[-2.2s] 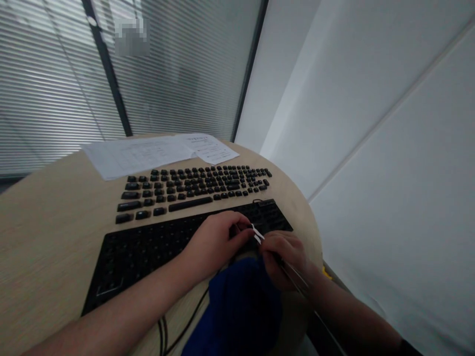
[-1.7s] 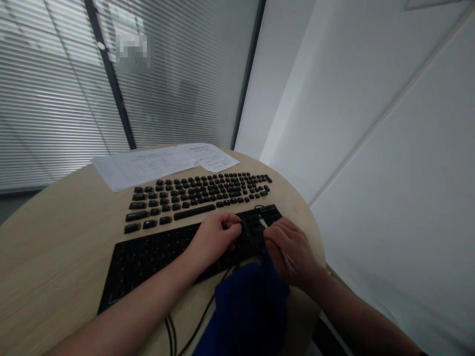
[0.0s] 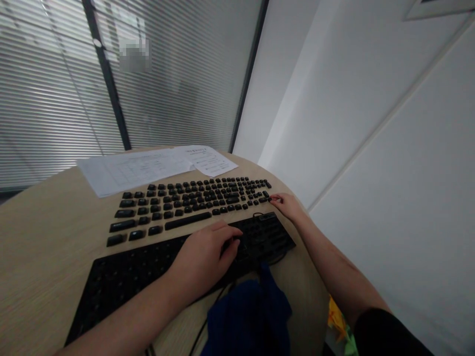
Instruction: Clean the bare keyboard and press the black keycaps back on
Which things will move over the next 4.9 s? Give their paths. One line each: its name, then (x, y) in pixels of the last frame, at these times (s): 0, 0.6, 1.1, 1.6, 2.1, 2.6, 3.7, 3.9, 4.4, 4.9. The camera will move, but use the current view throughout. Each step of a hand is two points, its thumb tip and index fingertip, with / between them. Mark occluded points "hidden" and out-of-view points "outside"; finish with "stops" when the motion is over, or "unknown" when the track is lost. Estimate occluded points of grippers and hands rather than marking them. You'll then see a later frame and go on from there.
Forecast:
blue cleaning cloth: (249, 318) (249, 318) (249, 318) outside (288, 311) (288, 292) (298, 269) (293, 274) stops
wire keycap puller with black grip: hidden (293, 203) outside (190, 343) hidden hidden (246, 318) (246, 325) (254, 336) (250, 342)
white toothbrush with dark bristles: hidden hidden hidden outside (216, 316) (219, 307) (245, 309) (245, 311) (249, 321) (246, 325)
left hand: (234, 241)/(241, 238) (210, 225)/(198, 241) (143, 210)/(113, 239) (142, 206)/(108, 235) (188, 353)/(187, 340) (204, 350)/(206, 347) (255, 350)/(246, 328) outside/(237, 342) outside/(243, 345) outside
right hand: (271, 202)/(270, 197) (281, 201)/(276, 199) outside outside/(231, 343) (310, 317)/(295, 307) (305, 298)/(297, 285) (315, 278)/(311, 264) (310, 281)/(304, 266) stops

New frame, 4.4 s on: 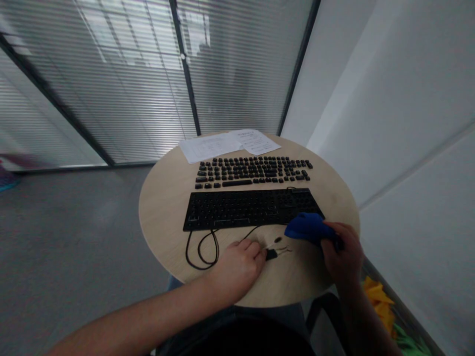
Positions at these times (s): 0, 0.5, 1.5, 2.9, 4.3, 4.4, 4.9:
blue cleaning cloth: (310, 228) (310, 230) (210, 208) (270, 196) (255, 198) (234, 199) (202, 218)
white toothbrush with dark bristles: (269, 245) (266, 247) (258, 247) stops
left hand: (260, 261)/(263, 255) (260, 265)/(261, 260) (204, 226)/(198, 194) (194, 225)/(194, 192) (198, 233)/(194, 195) (198, 235)/(195, 195) (196, 239)/(196, 196)
right hand: (325, 237)/(322, 225) (324, 237)/(321, 226) (223, 205)/(209, 203) (275, 199)/(270, 192) (267, 204)/(250, 192) (247, 205)/(230, 194) (219, 228)/(209, 224)

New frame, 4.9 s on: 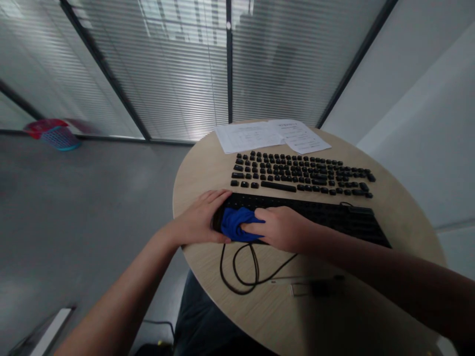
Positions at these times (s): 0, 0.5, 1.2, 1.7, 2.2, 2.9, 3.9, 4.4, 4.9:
black keyboard with cable: (298, 218) (298, 218) (298, 218) (298, 218) (298, 218) (307, 226) (330, 226) (327, 225) (317, 235)
blue cleaning cloth: (240, 223) (347, 232) (267, 211) (392, 216) (322, 208) (386, 226) hidden hidden (441, 255)
left hand: (230, 244)/(233, 193) (232, 243)/(233, 193) (223, 227)/(228, 188) (224, 226)/(226, 187) (222, 226)/(227, 187) (230, 199)/(224, 187) (226, 212)/(217, 203) (225, 221)/(216, 206) (224, 229)/(216, 221)
right hand: (256, 237)/(244, 228) (374, 238)/(358, 238) (285, 224)/(275, 213) (397, 227)/(383, 210) (335, 217)/(329, 211) (389, 217)/(379, 209) unknown

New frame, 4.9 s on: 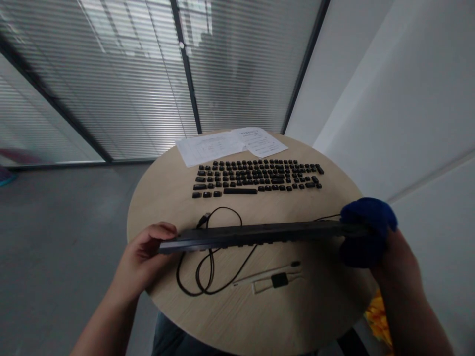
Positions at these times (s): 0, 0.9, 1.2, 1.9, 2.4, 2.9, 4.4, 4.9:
blue cleaning cloth: (367, 229) (354, 242) (309, 238) (193, 227) (267, 211) (290, 214) (333, 212) (358, 195)
left hand: (178, 247)/(169, 241) (172, 253)/(192, 251) (184, 259)/(191, 232) (192, 270)/(189, 209) (189, 258)/(190, 211) (191, 262)/(191, 212) (188, 250)/(187, 209) unknown
right hand: (377, 216)/(363, 207) (361, 230)/(357, 226) unknown

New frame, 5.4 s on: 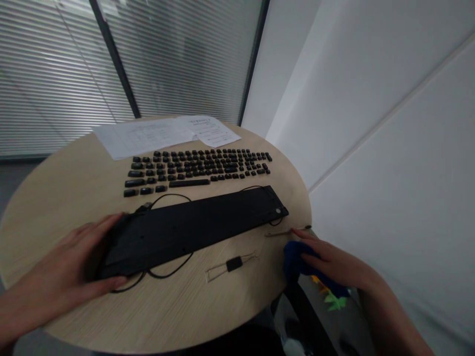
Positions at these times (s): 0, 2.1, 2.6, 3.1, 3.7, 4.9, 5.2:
black keyboard with cable: (202, 223) (202, 223) (202, 223) (202, 223) (202, 223) (212, 222) (212, 213)
blue cleaning cloth: (304, 263) (282, 207) (281, 206) (278, 199) (324, 208) (305, 220) (302, 214)
white toothbrush with dark bristles: (288, 232) (247, 240) stops
right hand: (303, 256)/(289, 241) (275, 205)/(273, 204) (274, 204)/(269, 202) (271, 193)/(268, 191) (318, 190)/(319, 193) (295, 207)/(280, 203) (291, 199)/(283, 201)

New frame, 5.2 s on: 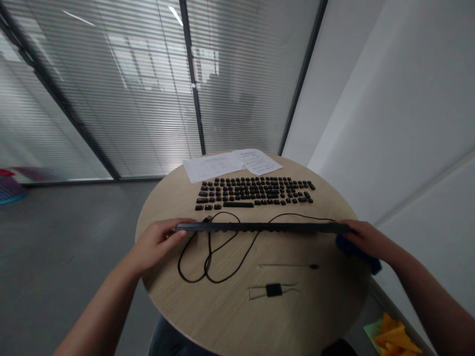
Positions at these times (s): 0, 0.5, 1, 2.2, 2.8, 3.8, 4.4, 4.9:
black keyboard with cable: (261, 227) (259, 218) (257, 231) (256, 231) (251, 238) (250, 239) (256, 232) (252, 235)
blue cleaning cloth: (358, 251) (353, 244) (355, 247) (359, 250) (345, 231) (351, 228) (350, 238) (349, 247)
left hand: (187, 231)/(194, 225) (191, 206)/(184, 224) (198, 215)/(196, 222) (184, 218)/(185, 220) (183, 219)/(184, 220) (188, 216)/(187, 217) (192, 215)/(191, 219) (198, 215)/(196, 218)
right hand: (341, 231)/(331, 231) (332, 218)/(331, 226) (322, 227)/(317, 233) (331, 232)/(320, 234) (322, 216)/(308, 203) (324, 216)/(323, 221) (327, 227)/(318, 227) (323, 227)/(317, 222)

